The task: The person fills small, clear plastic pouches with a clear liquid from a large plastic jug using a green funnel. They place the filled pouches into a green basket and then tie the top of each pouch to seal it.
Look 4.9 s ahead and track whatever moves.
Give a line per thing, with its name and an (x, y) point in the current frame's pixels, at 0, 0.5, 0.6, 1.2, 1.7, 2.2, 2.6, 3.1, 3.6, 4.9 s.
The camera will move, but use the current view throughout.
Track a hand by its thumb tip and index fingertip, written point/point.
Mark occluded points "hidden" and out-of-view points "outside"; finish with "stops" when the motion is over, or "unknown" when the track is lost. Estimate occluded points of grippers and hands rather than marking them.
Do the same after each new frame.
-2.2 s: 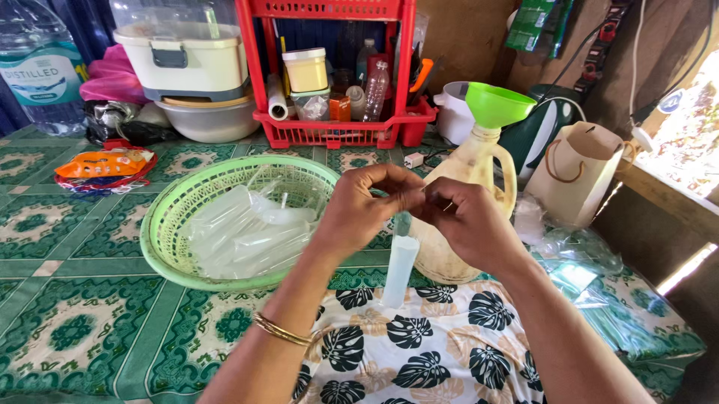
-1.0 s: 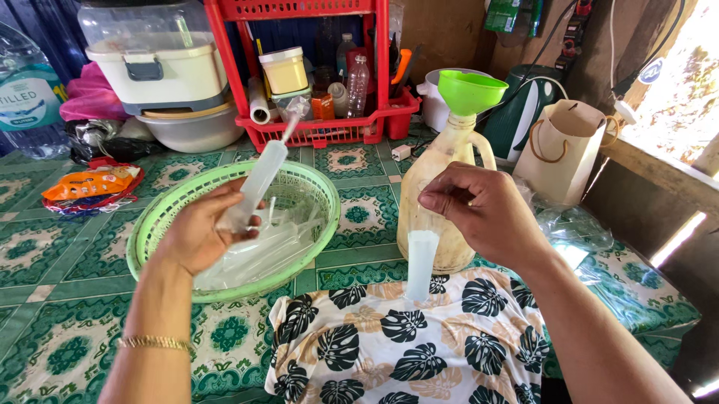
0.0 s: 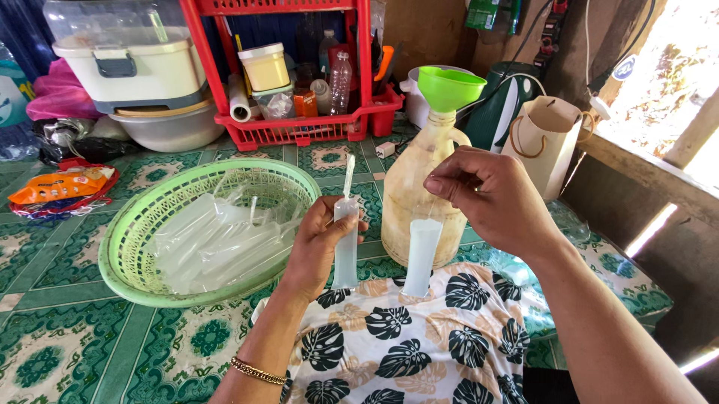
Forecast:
clear liquid-filled plastic pouch: (421, 255) (419, 228) (415, 224) (414, 226) (410, 232) (398, 234) (402, 235) (401, 240) stops
knotted liquid-filled plastic pouch: (346, 240) (374, 228) (379, 225) (357, 227) (365, 227) (372, 237) (370, 238) (370, 241) (372, 241) (245, 184)
left hand: (352, 215)/(355, 207) (381, 211)/(382, 192) (388, 205)/(387, 186) (355, 186)/(368, 170) (363, 179)/(378, 181) (377, 181)/(393, 183) (381, 184)/(396, 189) (381, 185)/(397, 191) (382, 186)/(396, 191) (228, 130)/(236, 131)
right hand: (429, 184)/(434, 184) (426, 148)/(432, 148) (423, 142)/(428, 142) (423, 143)/(427, 144) (415, 149)/(422, 149) (403, 154)/(410, 155) (406, 153)/(410, 155) (406, 157)/(412, 159) (406, 159)/(412, 160) (410, 168)/(414, 167)

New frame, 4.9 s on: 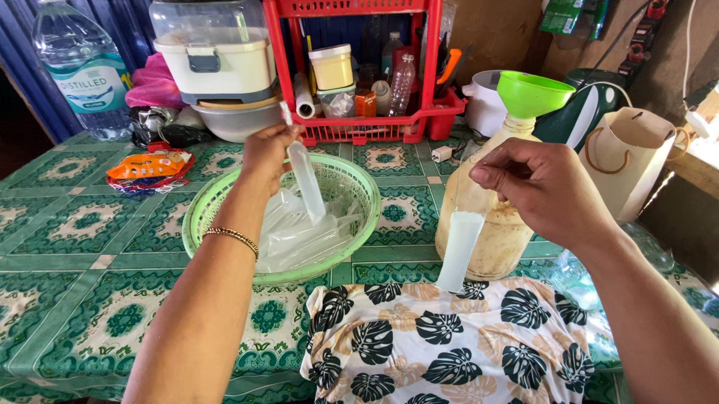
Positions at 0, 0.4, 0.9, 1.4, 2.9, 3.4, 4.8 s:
clear liquid-filled plastic pouch: (460, 248) (453, 250) (448, 255) (441, 263) (439, 271) stops
knotted liquid-filled plastic pouch: (306, 180) (333, 208) (336, 209) stops
green plastic funnel: (530, 97) (530, 97) (530, 97) (530, 97) (508, 153) (506, 152) (467, 153)
left hand: (295, 128)/(301, 129) (302, 178)/(294, 171) (431, 216)/(431, 191) (458, 205)/(460, 205) (470, 222)/(458, 217) (468, 213)/(465, 205) (454, 198)/(455, 188)
right hand: (477, 175)/(480, 175) (469, 180)/(474, 180) (464, 187)/(469, 190) (523, 126)/(544, 98) (504, 175)/(519, 162) (500, 174)/(518, 156) (534, 132)/(561, 109)

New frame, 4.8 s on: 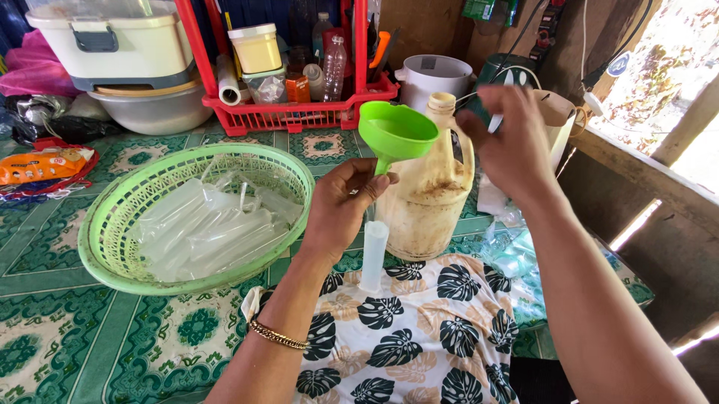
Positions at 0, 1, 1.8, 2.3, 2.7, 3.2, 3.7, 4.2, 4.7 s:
large cream plastic jug: (425, 186) (543, 137) (587, 102) (592, 95) (593, 94) (597, 98) (599, 97) (601, 93) (522, 151)
right hand: (455, 112)/(478, 89) (461, 114)/(472, 91) (504, 94)/(491, 94) (506, 90)/(493, 96) (501, 94)/(495, 98) (504, 93)/(495, 95) (505, 103)/(490, 98) (505, 99)/(483, 93) (481, 82)/(496, 71)

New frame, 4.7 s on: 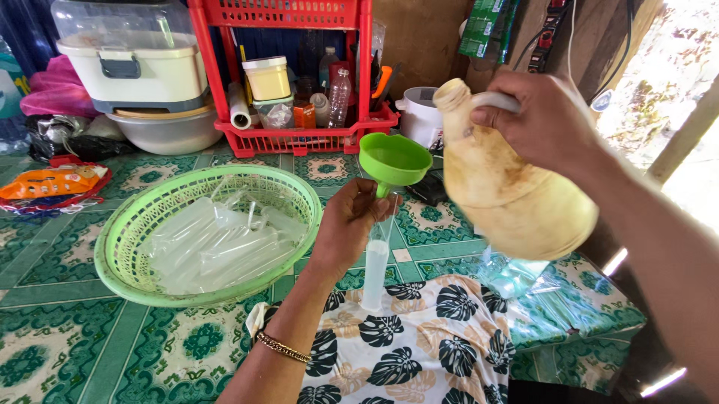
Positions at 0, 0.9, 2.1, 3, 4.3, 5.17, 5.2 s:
clear liquid-filled plastic pouch: (374, 273) (365, 276) (391, 316) (394, 366) (375, 313) (375, 292) (376, 291)
green plastic funnel: (393, 163) (388, 162) (437, 113) stops
large cream plastic jug: (513, 180) (414, 212) stops
left hand: (386, 200)/(387, 192) (383, 199)/(388, 195) (387, 234)/(390, 212) (405, 308)/(417, 321) (360, 244)/(361, 254) (332, 240)/(332, 239) (334, 241)/(334, 240)
right hand: (474, 117)/(488, 107) (394, 193)/(400, 165) (396, 261)/(397, 258) (403, 298)/(408, 303) (404, 320)/(380, 305) (392, 325)/(404, 297) (394, 325)/(404, 297)

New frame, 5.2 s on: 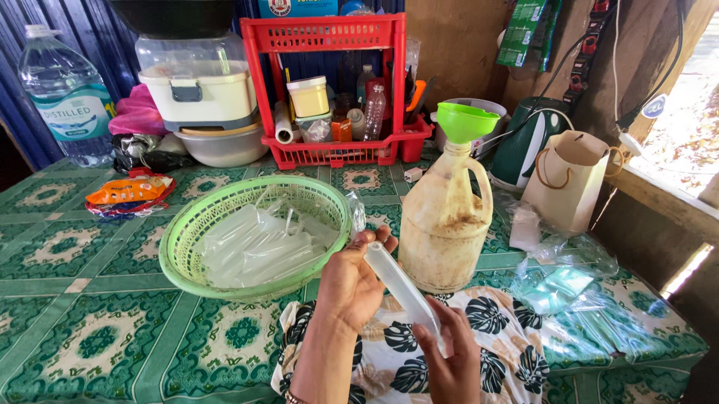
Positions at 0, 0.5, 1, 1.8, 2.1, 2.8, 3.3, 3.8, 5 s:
clear liquid-filled plastic pouch: (404, 292) (388, 289) (395, 299) (388, 298) (391, 297) (392, 310) (391, 305) (397, 303) (459, 268)
left hand: (366, 243)/(366, 241) (349, 244)/(352, 245) (362, 250)/(366, 253) (350, 249)/(356, 253) (345, 249)/(351, 254) (402, 271)/(413, 275) (403, 265)/(410, 266) (408, 270)/(411, 272) (434, 238)/(426, 234)
right hand: (422, 326)/(432, 300) (431, 331)/(444, 298) (427, 322)/(413, 315) (413, 332)/(413, 315) (416, 336)/(425, 312) (401, 265)/(405, 261) (424, 236)/(432, 249) (425, 274)/(426, 264) (434, 262)/(420, 259)

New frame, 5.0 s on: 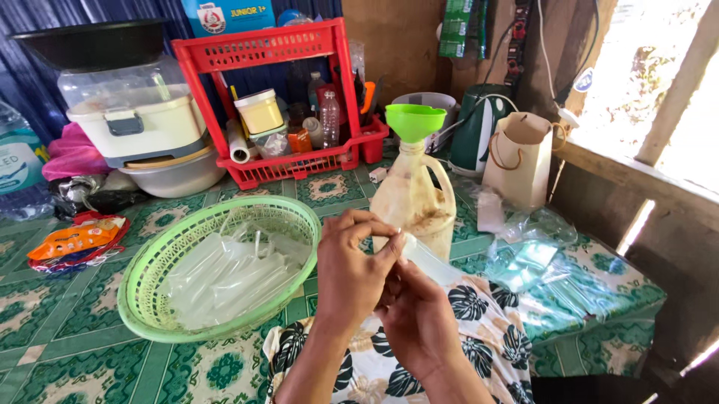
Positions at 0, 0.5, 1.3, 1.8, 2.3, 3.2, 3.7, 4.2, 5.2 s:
clear liquid-filled plastic pouch: (429, 263) (379, 300) (381, 303) (388, 304) (387, 304) (388, 300) (384, 304) (383, 297) (391, 302)
left hand: (401, 238)/(393, 235) (387, 258)/(380, 254) (380, 279)/(372, 272) (392, 283)/(383, 273) (389, 278)/(384, 271) (389, 270)/(386, 267) (383, 266)/(382, 261) (381, 271)/(379, 263) (386, 273)/(386, 267)
right hand: (405, 260)/(391, 259) (400, 267)/(391, 272) (403, 250)/(397, 259) (399, 274)/(396, 266) (395, 276)/(396, 267) (397, 273)/(399, 265) (389, 272)/(395, 264) (387, 264)/(386, 257) (397, 278)/(401, 266)

